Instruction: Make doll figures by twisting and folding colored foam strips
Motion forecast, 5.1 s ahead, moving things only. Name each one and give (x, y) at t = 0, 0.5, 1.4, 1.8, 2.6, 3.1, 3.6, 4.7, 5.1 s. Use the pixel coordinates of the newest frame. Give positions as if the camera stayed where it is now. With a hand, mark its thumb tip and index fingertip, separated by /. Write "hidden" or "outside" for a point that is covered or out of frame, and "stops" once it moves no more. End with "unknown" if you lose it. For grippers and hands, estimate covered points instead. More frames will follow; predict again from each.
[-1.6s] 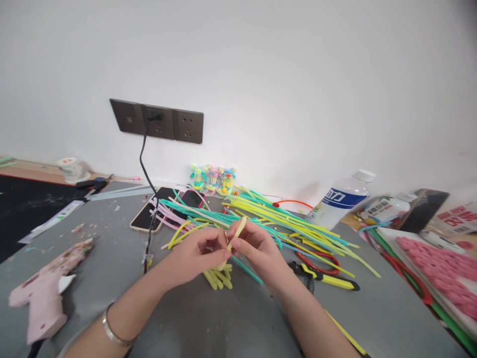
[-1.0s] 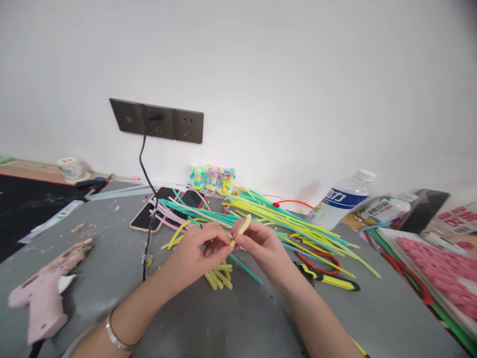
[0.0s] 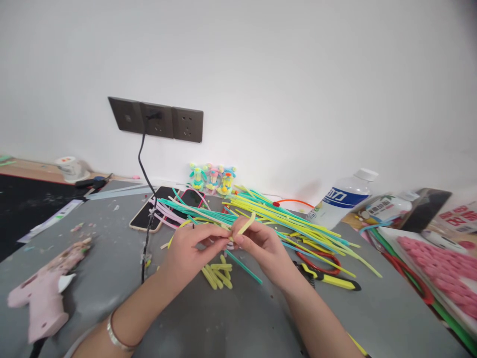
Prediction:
short pale yellow fuzzy strip: (240, 231) (238, 229) (236, 237) (232, 235) (231, 238) (230, 238) (231, 244) (233, 239) (237, 235)
left hand: (224, 238)/(229, 238) (228, 241)/(230, 244) (236, 243)/(228, 244) (234, 240)/(227, 245) (233, 243)/(233, 247) (232, 243)/(226, 249) (228, 234)/(220, 244) (228, 231)/(220, 238) (233, 236)/(228, 243)
right hand: (234, 235)/(233, 243) (231, 231)/(233, 237) (237, 226)/(244, 234) (233, 229)/(235, 241) (230, 234)/(229, 244) (229, 236)/(228, 242) (230, 242)/(227, 244) (235, 239)/(232, 242) (239, 230)/(240, 241)

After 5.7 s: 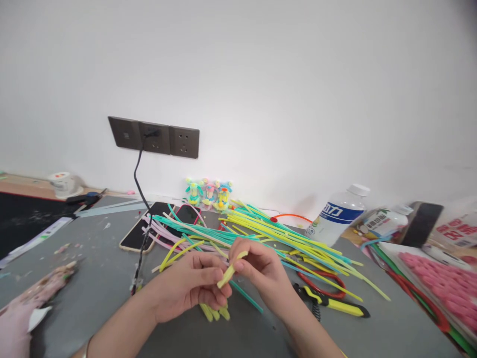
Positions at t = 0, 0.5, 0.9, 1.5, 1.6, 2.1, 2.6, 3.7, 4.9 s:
short pale yellow fuzzy strip: (230, 271) (230, 269) (227, 257) (220, 250) (220, 250) (218, 253) (222, 250) (226, 269) (221, 267)
left hand: (226, 271)/(224, 281) (232, 277)/(231, 284) (225, 255)/(227, 258) (219, 249)/(221, 245) (219, 251)/(221, 248) (217, 242)/(221, 252) (223, 250)/(223, 268) (233, 270)/(224, 279) (222, 251)/(220, 260)
right hand: (232, 261)/(234, 272) (230, 257)/(233, 265) (232, 252)/(232, 256) (230, 253)/(233, 265) (229, 254)/(232, 265) (226, 258)/(229, 272) (242, 247)/(240, 260) (225, 258)/(228, 264) (226, 268)/(221, 269)

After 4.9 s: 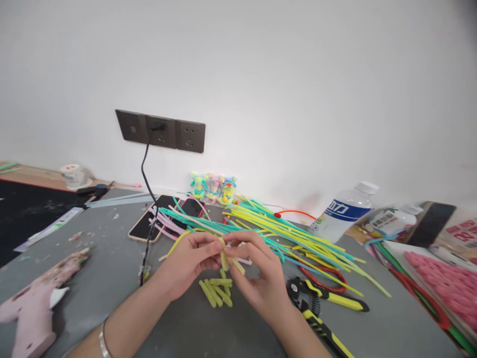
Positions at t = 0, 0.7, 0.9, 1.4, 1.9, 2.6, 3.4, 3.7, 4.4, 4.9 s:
short pale yellow fuzzy strip: (225, 258) (232, 254) (233, 248) (233, 245) (225, 274) (225, 266) (225, 271) (226, 279) (221, 265) (212, 233)
long pale yellow fuzzy strip: (212, 227) (212, 227) (212, 227) (212, 227) (212, 227) (212, 227) (212, 227) (212, 227) (212, 227) (233, 250)
left hand: (227, 243)/(225, 251) (227, 243)/(225, 242) (232, 250)/(229, 245) (230, 248)/(229, 251) (234, 268)/(229, 279) (233, 258)/(222, 266) (233, 261)/(220, 271) (235, 270)/(220, 279) (232, 259)/(224, 268) (218, 233)/(215, 241)
right hand: (230, 259)/(225, 259) (232, 253)/(226, 254) (237, 245)/(232, 249) (240, 236)/(238, 247) (229, 260)/(228, 267) (236, 248)/(232, 254) (234, 258)/(236, 263) (231, 269)/(229, 265) (228, 250)/(230, 258) (245, 232)/(243, 245)

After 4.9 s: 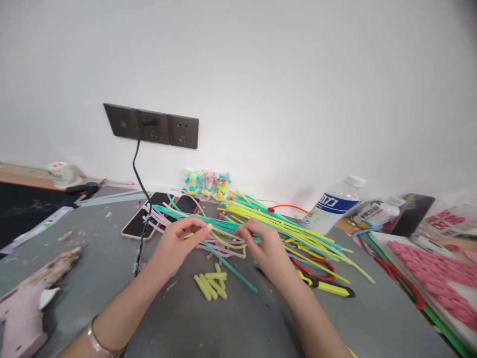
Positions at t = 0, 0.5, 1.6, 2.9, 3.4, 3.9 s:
short pale yellow fuzzy strip: (206, 229) (200, 217) (227, 252) (227, 263) (229, 257) (225, 245)
long pale yellow fuzzy strip: (227, 245) (230, 225) (240, 224) (249, 236) (250, 236) (235, 220)
left hand: (212, 228)/(209, 237) (204, 216)/(202, 224) (231, 254)/(235, 252) (235, 271)/(233, 280) (235, 268)/(233, 275) (229, 253)/(232, 257)
right hand: (239, 227)/(237, 240) (236, 230)/(238, 239) (238, 225)/(240, 234) (260, 214)/(264, 221) (264, 212)/(267, 218) (229, 237)/(227, 244)

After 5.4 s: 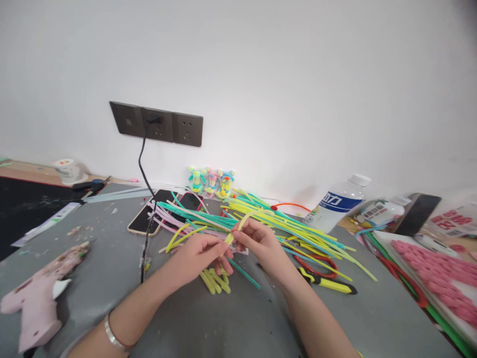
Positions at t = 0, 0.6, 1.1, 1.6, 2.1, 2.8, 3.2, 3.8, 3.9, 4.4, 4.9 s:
short pale yellow fuzzy strip: (228, 240) (229, 241) (228, 240) (228, 242) (229, 243) (229, 243) (226, 241) (216, 230) (221, 238) (229, 288) (229, 288)
long pale yellow fuzzy strip: (243, 220) (244, 222) (247, 220) (248, 221) (252, 223) (260, 238) (256, 257) (262, 235) (264, 235) (254, 247) (253, 252)
left hand: (235, 243)/(232, 263) (234, 240)/(237, 260) (235, 240)/(232, 267) (236, 244)/(227, 273) (237, 244)/(223, 271) (237, 245)/(223, 274) (233, 244)/(219, 273) (224, 235)/(219, 257) (225, 242)/(219, 264) (230, 243)/(227, 249) (230, 238)/(222, 255)
right hand: (232, 231)/(233, 235) (231, 231)/(236, 238) (231, 232)/(236, 237) (231, 234)/(234, 237) (233, 237)/(234, 240) (236, 239)/(237, 246) (236, 240)/(235, 246) (240, 229)/(239, 235) (240, 229)/(240, 235) (228, 240)/(226, 245) (231, 241)/(232, 248)

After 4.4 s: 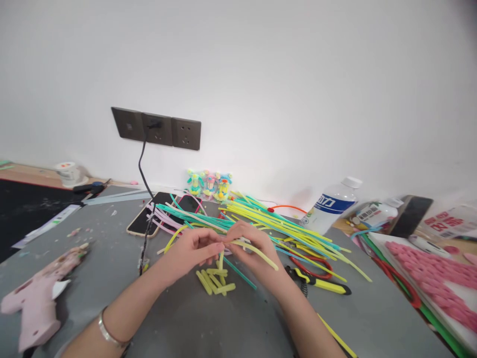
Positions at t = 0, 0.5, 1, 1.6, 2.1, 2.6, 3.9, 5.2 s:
long pale yellow fuzzy strip: (250, 248) (248, 253) (230, 261) (247, 256) (248, 235) (241, 236) (237, 235) (243, 243)
left hand: (226, 244)/(224, 250) (226, 238)/(219, 255) (220, 229)/(212, 245) (224, 233)/(219, 247) (221, 243)/(224, 246) (230, 245)/(232, 251) (232, 247)/(226, 255) (223, 242)/(222, 250)
right hand: (225, 241)/(223, 246) (227, 242)/(228, 249) (222, 250)/(214, 242) (230, 243)/(226, 245) (231, 235)/(228, 238) (228, 242)/(228, 249) (226, 241)/(227, 252) (230, 238)/(239, 246)

